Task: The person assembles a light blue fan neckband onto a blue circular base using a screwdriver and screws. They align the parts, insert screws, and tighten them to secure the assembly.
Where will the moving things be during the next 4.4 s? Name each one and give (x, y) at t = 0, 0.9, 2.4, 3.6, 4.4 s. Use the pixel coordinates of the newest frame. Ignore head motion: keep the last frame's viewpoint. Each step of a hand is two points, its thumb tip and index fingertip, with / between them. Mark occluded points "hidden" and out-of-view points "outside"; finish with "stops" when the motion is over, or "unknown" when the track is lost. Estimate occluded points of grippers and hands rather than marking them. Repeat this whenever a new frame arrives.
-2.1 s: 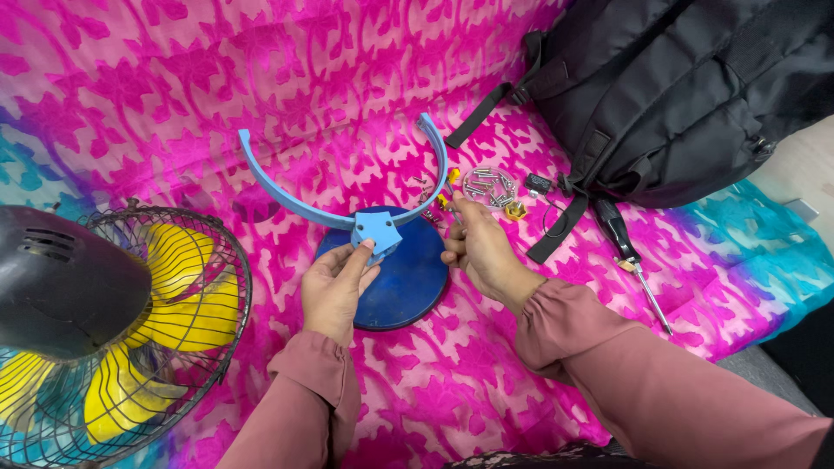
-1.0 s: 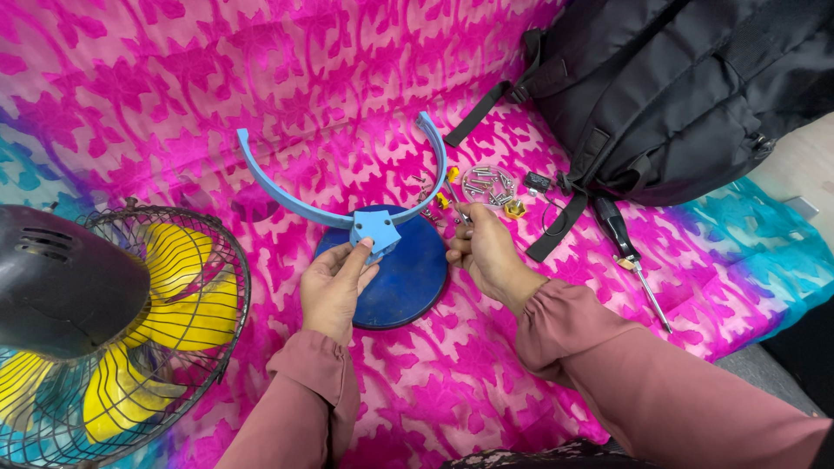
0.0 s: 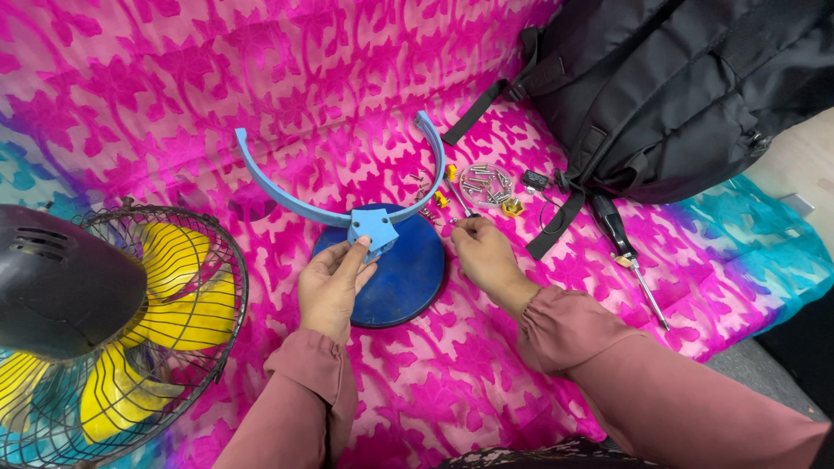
light blue curved fan neckband: (373, 223) (369, 224) (372, 227) (364, 227) (356, 223)
small silver screw: hidden (376, 243) hidden (361, 248) (352, 243)
left hand: (363, 241)/(359, 242) (367, 250)/(362, 242) (372, 262)/(365, 236) (364, 259)/(356, 234) (358, 252)/(348, 231)
right hand: (458, 232)/(457, 229) (385, 248)/(383, 241) (375, 255)/(372, 249) (399, 233)/(406, 229) (487, 225)/(499, 215)

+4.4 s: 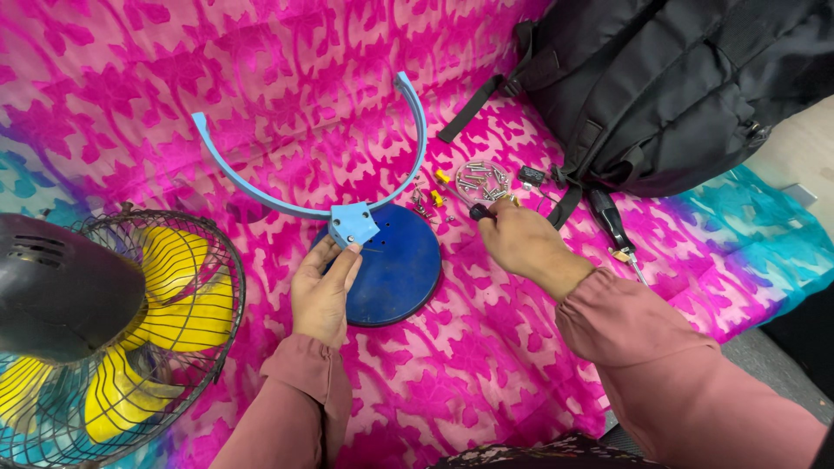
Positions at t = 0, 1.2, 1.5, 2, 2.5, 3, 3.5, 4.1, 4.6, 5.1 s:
black-handled screwdriver: (482, 212) (498, 247) (495, 244) (433, 241) (431, 253) (429, 251) (430, 252) (427, 252) (421, 241) (422, 235)
right hand: (483, 218)/(496, 208) (478, 254)/(480, 216) (477, 240)/(476, 211) (443, 262)/(416, 226) (441, 271)/(411, 240) (434, 267)/(411, 243) (441, 268)/(417, 240) (436, 267)/(412, 242) (429, 247)/(412, 223) (449, 248)/(424, 220)

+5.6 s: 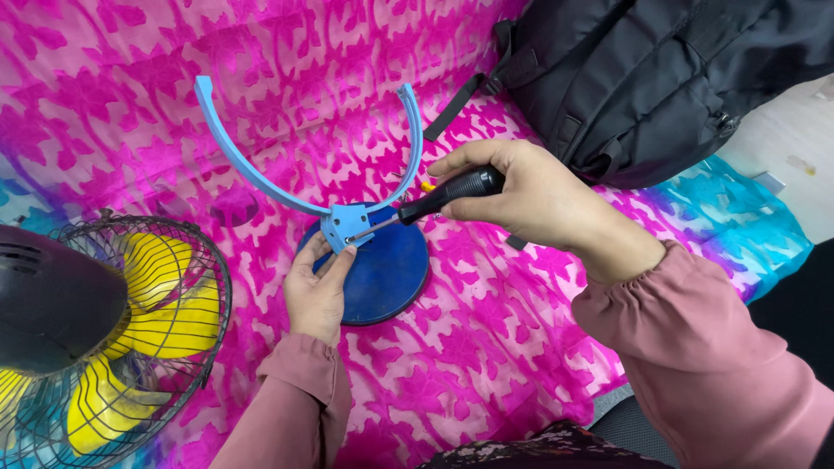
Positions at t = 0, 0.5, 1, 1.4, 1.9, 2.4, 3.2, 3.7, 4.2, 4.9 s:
black-handled screwdriver: (420, 208) (419, 217) (418, 225) (419, 223) (413, 211) (414, 196) (412, 204) (416, 240) (427, 251) (417, 262)
right hand: (451, 212)/(437, 178) (451, 226)/(441, 190) (436, 217)/(453, 222) (442, 230)/(460, 193) (436, 196)/(447, 158) (443, 172)/(436, 122) (438, 177)/(441, 158) (432, 238)/(447, 243) (442, 270)/(426, 245) (420, 293)/(429, 277)

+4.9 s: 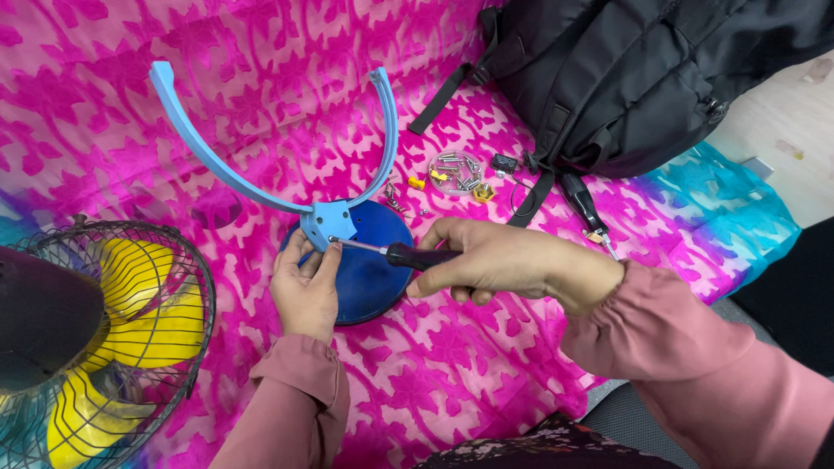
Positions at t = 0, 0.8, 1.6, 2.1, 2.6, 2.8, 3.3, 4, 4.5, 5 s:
black-handled screwdriver: (407, 257) (414, 252) (411, 248) (418, 256) (411, 253) (415, 259) (405, 240) (415, 245) (404, 238) (398, 236)
right hand: (410, 288)/(420, 271) (425, 235)/(407, 272) (427, 257)/(414, 243) (442, 248)/(435, 264) (418, 261)/(409, 242) (433, 243)/(416, 259) (437, 261)/(409, 235) (438, 224)/(418, 247) (414, 250)/(412, 227) (425, 219)/(425, 187)

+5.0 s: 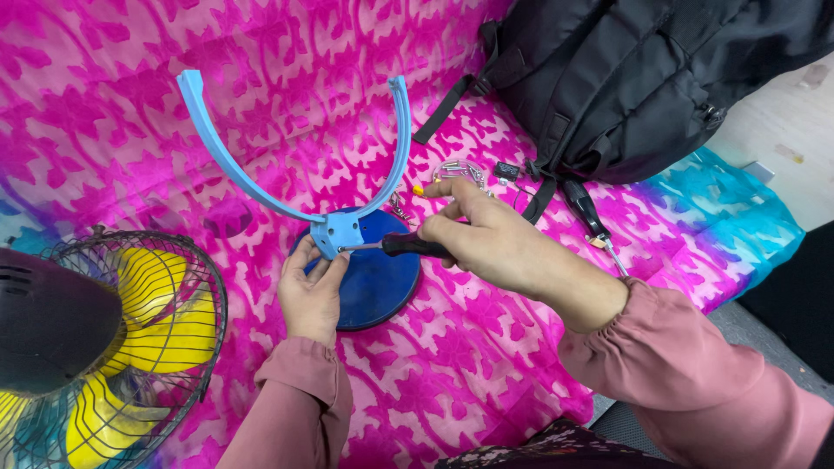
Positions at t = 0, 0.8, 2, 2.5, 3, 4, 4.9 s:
right hand: (427, 226)/(427, 196) (432, 260)/(416, 233) (421, 214)/(415, 198) (446, 188)/(427, 201) (419, 247)/(424, 222) (437, 245)/(425, 208) (437, 181)/(420, 211)

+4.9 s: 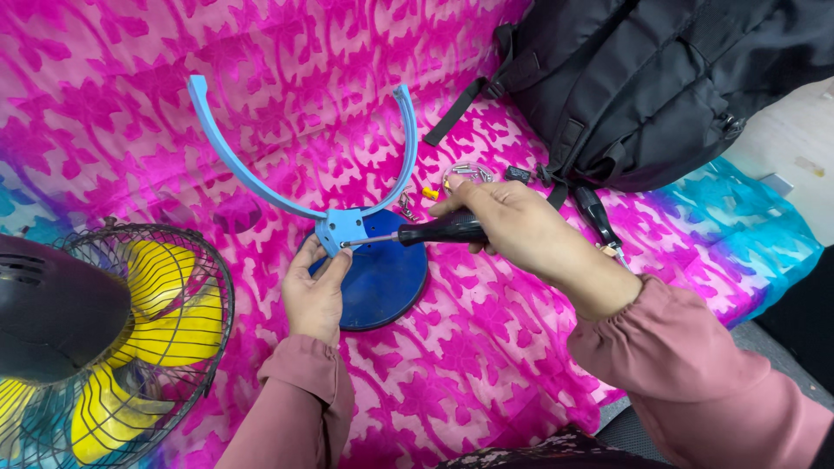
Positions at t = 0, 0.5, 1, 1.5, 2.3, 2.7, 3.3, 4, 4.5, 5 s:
right hand: (448, 182)/(430, 211) (465, 189)/(451, 208) (440, 240)/(430, 223) (445, 219)/(448, 251) (454, 218)/(434, 238) (458, 213)/(440, 218) (436, 254)/(430, 245) (442, 227)/(432, 224) (451, 222)/(458, 205) (457, 247)/(449, 227)

